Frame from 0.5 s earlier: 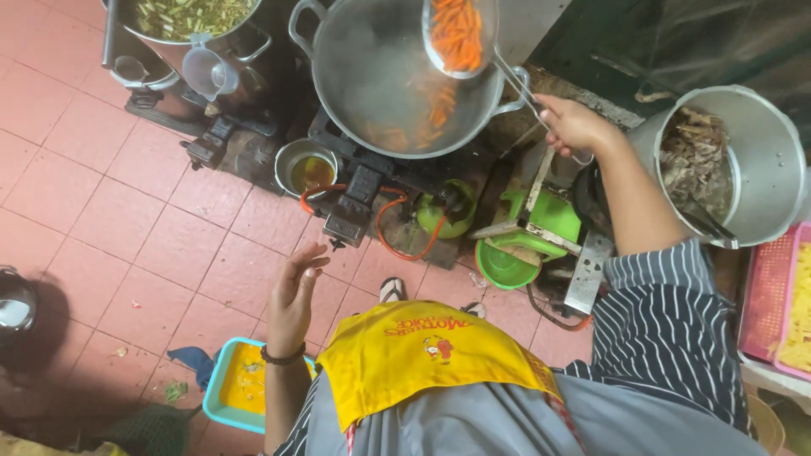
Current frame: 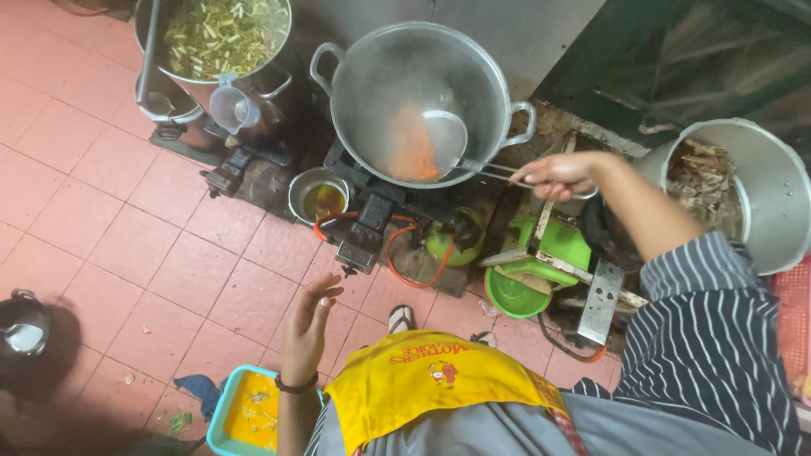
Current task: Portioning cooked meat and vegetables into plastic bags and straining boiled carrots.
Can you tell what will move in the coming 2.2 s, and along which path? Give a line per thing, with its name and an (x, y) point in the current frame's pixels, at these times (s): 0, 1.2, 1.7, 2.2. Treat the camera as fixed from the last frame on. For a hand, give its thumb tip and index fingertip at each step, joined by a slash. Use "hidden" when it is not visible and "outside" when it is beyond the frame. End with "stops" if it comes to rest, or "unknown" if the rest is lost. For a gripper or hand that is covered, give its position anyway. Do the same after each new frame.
metal mesh strainer with wire handle: (441, 146) (423, 100) (419, 101) (411, 132)
boiled carrot sticks: (412, 147) (424, 74) (420, 78) (405, 122)
left hand: (328, 302)/(331, 279) (347, 299)/(354, 276) (363, 300)/(371, 278) (400, 294)/(413, 274)
right hand: (527, 178)/(509, 180) (467, 232)/(458, 228) (467, 250)/(455, 246) (462, 272)/(447, 268)

